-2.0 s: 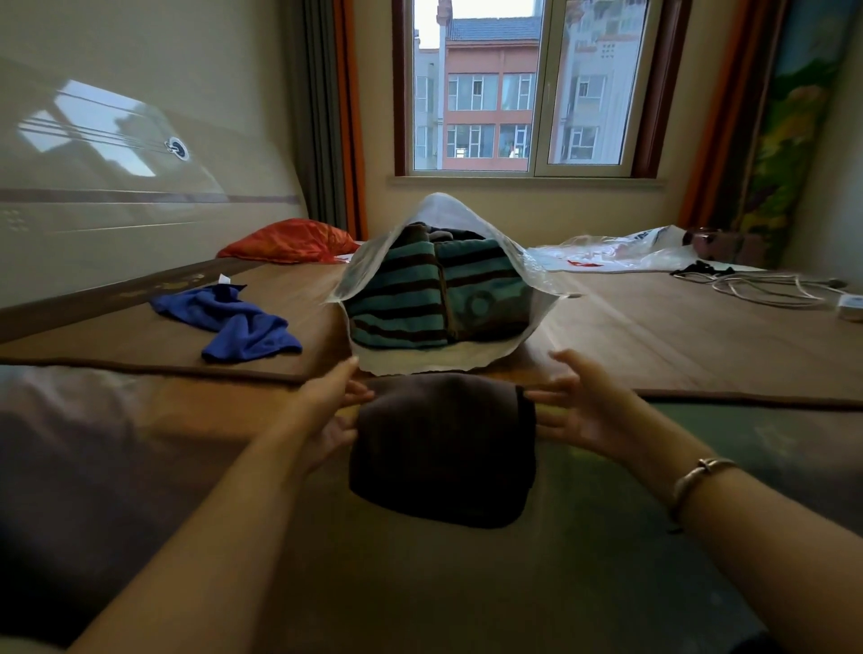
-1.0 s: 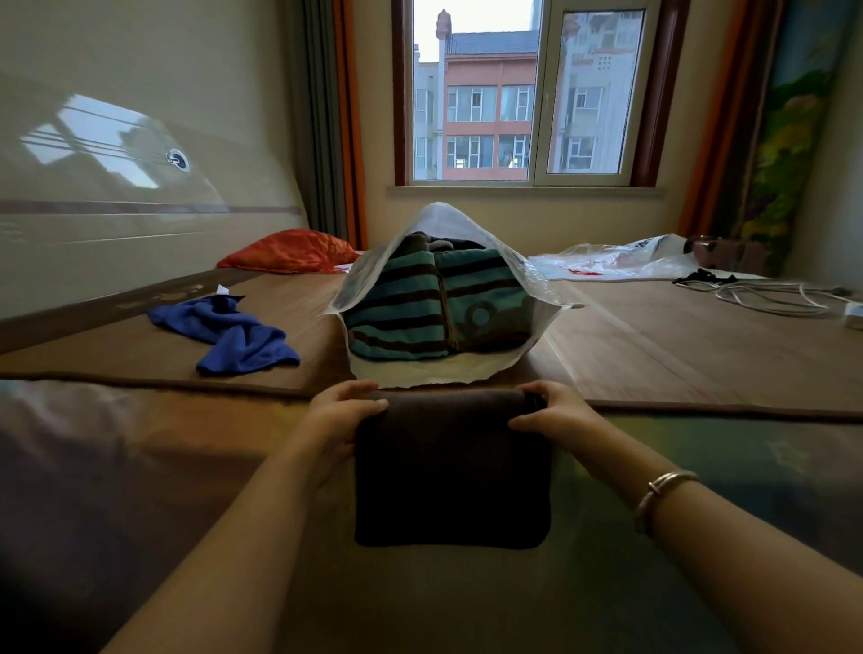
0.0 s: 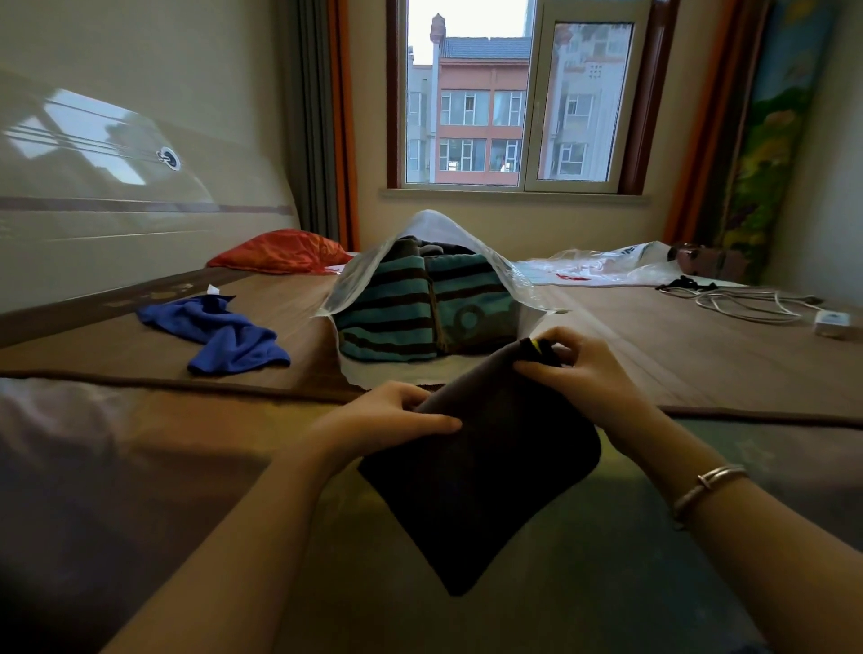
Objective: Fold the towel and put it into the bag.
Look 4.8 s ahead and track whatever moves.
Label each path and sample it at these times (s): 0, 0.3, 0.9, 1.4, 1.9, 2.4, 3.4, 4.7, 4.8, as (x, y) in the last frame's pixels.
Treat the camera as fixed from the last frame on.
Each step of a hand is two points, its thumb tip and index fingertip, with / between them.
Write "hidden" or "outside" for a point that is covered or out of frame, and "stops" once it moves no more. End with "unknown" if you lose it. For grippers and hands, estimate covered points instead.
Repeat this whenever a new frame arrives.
dark brown towel: (481, 452) (449, 408) (422, 291) (427, 244) (441, 240) (433, 239) (440, 246) stops
blue towel: (217, 332) (217, 332) (217, 332) (217, 332) (217, 332) (217, 332) (217, 332) (416, 437) (398, 440)
left hand: (462, 418)/(460, 409) (415, 369)/(423, 372) (378, 282)/(343, 254) (382, 198)/(378, 212) (382, 209)/(381, 221) (377, 221)/(372, 230) (213, 389)/(223, 378) (426, 348)/(446, 351) (434, 351)/(448, 356)
right hand: (514, 364)/(516, 350) (455, 381)/(456, 368) (439, 320)/(425, 276) (439, 249)/(433, 231) (426, 270)/(428, 244) (411, 258)/(415, 246) (260, 362)/(257, 368) (493, 362)/(479, 371) (482, 394)/(468, 366)

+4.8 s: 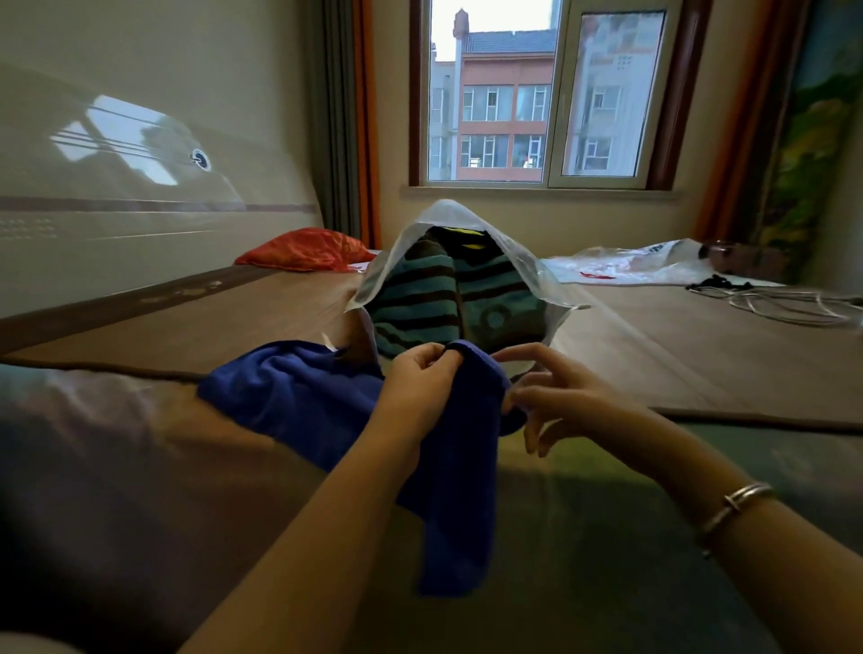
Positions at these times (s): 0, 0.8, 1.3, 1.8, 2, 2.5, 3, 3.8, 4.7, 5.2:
blue towel: (418, 438) (352, 441) (323, 457) (348, 461) (379, 467) (465, 477) (452, 494) (478, 497) (436, 507) (450, 500)
left hand: (456, 350)/(470, 356) (318, 376)/(316, 397) (272, 373)/(270, 389) (309, 368)/(310, 372) (360, 350)/(359, 354) (451, 370)/(455, 375) (486, 387)/(492, 389) (488, 402)/(494, 415) (467, 385)/(458, 391) (470, 389)/(458, 385)
right hand: (504, 395)/(490, 366) (385, 387)/(379, 393) (311, 367)/(307, 370) (335, 366)/(321, 372) (382, 362)/(362, 369) (495, 330)/(467, 355) (507, 362)/(490, 389) (502, 395)/(516, 388) (462, 393)/(469, 396) (471, 385)/(457, 377)

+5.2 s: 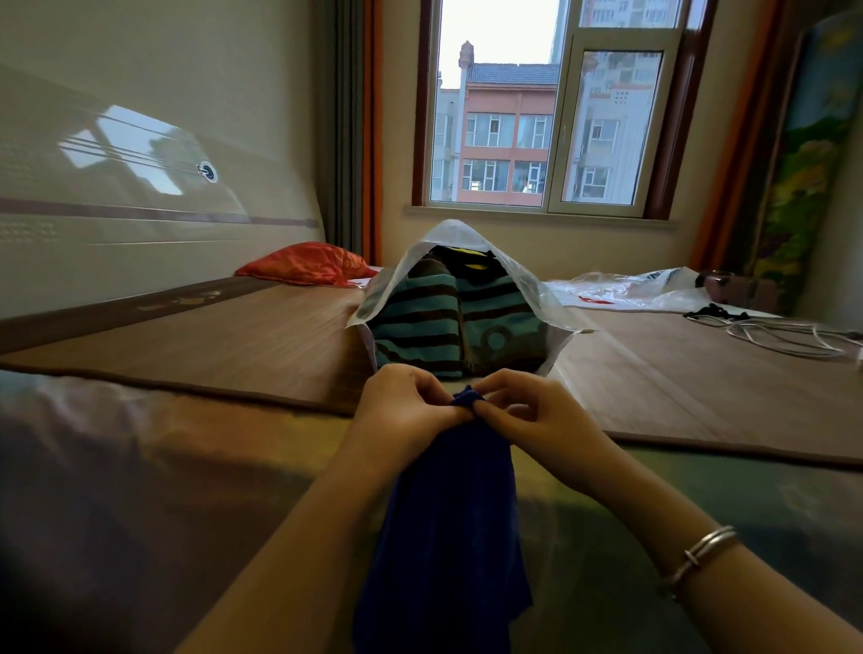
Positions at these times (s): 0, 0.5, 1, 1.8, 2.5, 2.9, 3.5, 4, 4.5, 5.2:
blue towel: (448, 526) (500, 514) (534, 524) (512, 522) (471, 510) (485, 462) (494, 517) (485, 495) (455, 477) (464, 472)
left hand: (474, 410)/(462, 406) (472, 477)/(475, 464) (527, 446)/(526, 448) (472, 483)/(494, 464) (454, 452)/(448, 461) (413, 401)/(409, 401) (402, 450)/(406, 441) (406, 429)/(396, 425) (345, 389)/(332, 369) (492, 446)/(494, 408)
right hand: (476, 406)/(461, 398) (573, 351)/(563, 348) (539, 361)/(525, 364) (604, 363)/(592, 366) (577, 363)/(569, 367) (612, 337)/(600, 340) (599, 362)/(588, 364) (589, 361)/(579, 361) (558, 369)/(572, 365) (552, 517)/(556, 516)

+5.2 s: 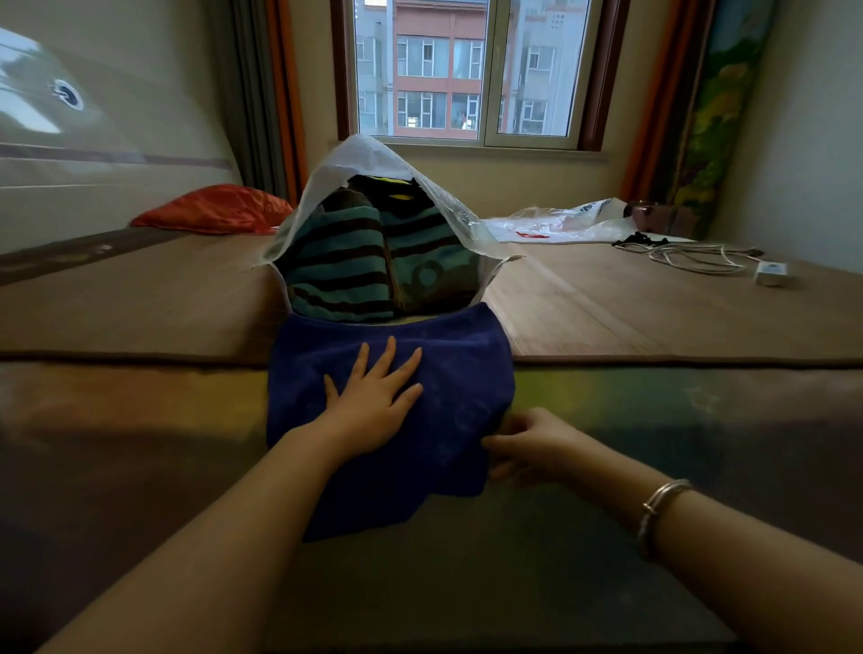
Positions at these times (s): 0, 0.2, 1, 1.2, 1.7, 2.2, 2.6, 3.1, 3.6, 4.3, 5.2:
blue towel: (394, 411) (398, 414) (401, 421) (396, 419) (379, 399) (396, 385) (391, 368) (387, 388) (385, 347) (358, 237) (359, 247)
left hand: (421, 382)/(423, 344) (424, 383)/(422, 345) (437, 421)/(429, 350) (429, 434)/(444, 372) (434, 454)/(444, 405) (291, 428)/(297, 401) (293, 370)/(274, 361) (306, 380)/(293, 388) (355, 285)/(356, 304) (319, 281)/(319, 279) (293, 305)/(300, 330)
right hand: (482, 444)/(487, 442) (475, 447)/(490, 448) (503, 536)/(479, 465) (504, 494)/(473, 463) (499, 394)/(487, 382) (522, 321)/(513, 329) (499, 298)/(500, 299) (466, 345)/(505, 347) (403, 284)/(412, 287) (397, 242)/(424, 222) (356, 310)/(363, 235)

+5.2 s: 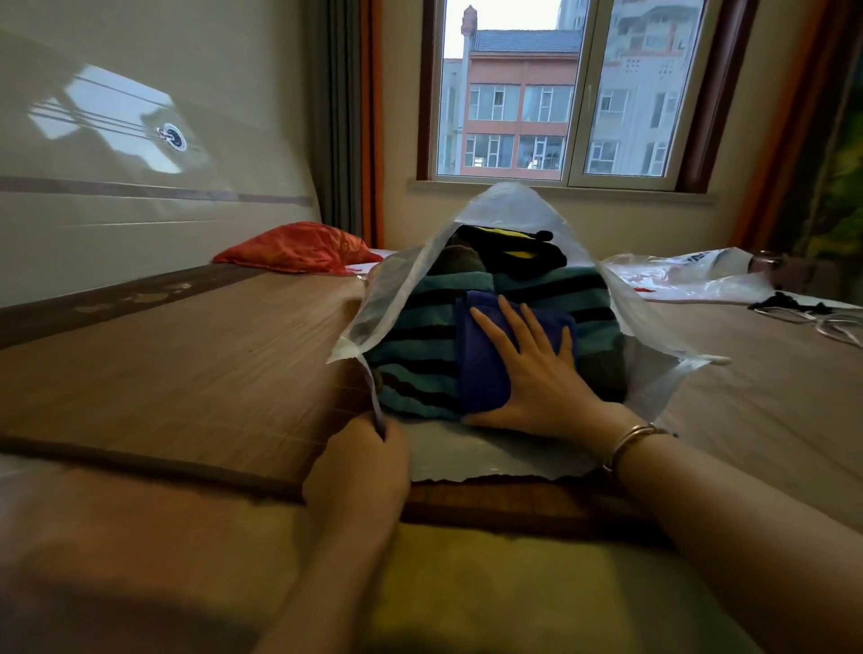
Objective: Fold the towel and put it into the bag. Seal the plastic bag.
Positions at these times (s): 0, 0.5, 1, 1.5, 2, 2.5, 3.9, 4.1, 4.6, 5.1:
blue towel: (506, 353) (547, 340) (546, 351) hidden hidden hidden hidden hidden hidden hidden
clear plastic zip bag of clothes: (502, 337) (502, 340) (505, 338) (507, 341) (493, 344) (492, 352) (468, 379) (461, 376) (453, 362) (474, 373)
left hand: (383, 407)/(389, 443) (372, 427)/(381, 453) (370, 439)/(381, 459) (406, 340)/(371, 369) (315, 385)/(317, 380) (317, 361)/(283, 376) (680, 458)/(722, 505) (662, 450)/(668, 462) (542, 416)/(526, 421) (569, 435)/(601, 465)
right hand: (463, 411)/(478, 308) (579, 305)/(595, 299) (503, 333)/(520, 292) (533, 299)/(528, 268) (557, 387)/(536, 400) (651, 344)/(691, 323) (657, 454)/(618, 480) (646, 452)/(608, 468) (701, 459)/(773, 509) (589, 440)/(577, 469)

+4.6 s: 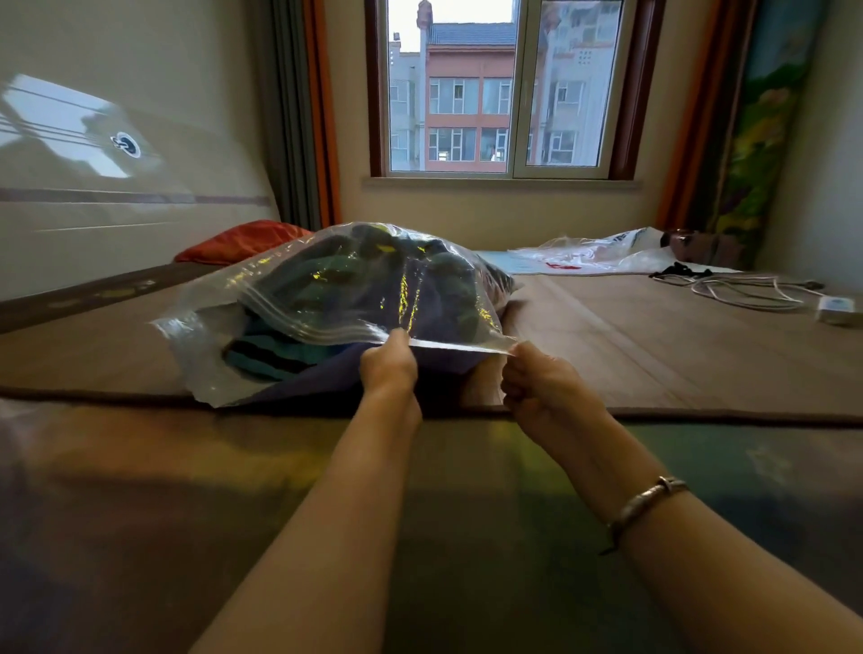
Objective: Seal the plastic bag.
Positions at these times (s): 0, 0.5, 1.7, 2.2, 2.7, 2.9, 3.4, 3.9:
blue towel: (411, 317) (411, 317) (411, 317) (411, 317) (411, 317) (411, 317) (387, 310) (338, 279)
clear plastic zip bag of clothes: (357, 307) (370, 314) (396, 316) (402, 321) (405, 317) (404, 318) (394, 307) (364, 282)
left hand: (411, 334)/(411, 345) (428, 345)/(443, 358) (378, 350)/(389, 359) (311, 354)/(316, 365) (207, 340)/(220, 349) (154, 353)/(173, 366) (219, 338)/(262, 354) (234, 346)/(247, 354)
right hand: (503, 349)/(524, 365) (436, 344)/(425, 360) (385, 354)/(376, 372) (414, 357)/(424, 376) (429, 354)/(444, 371) (433, 354)/(447, 373) (395, 338)/(390, 343) (337, 304)/(320, 314)

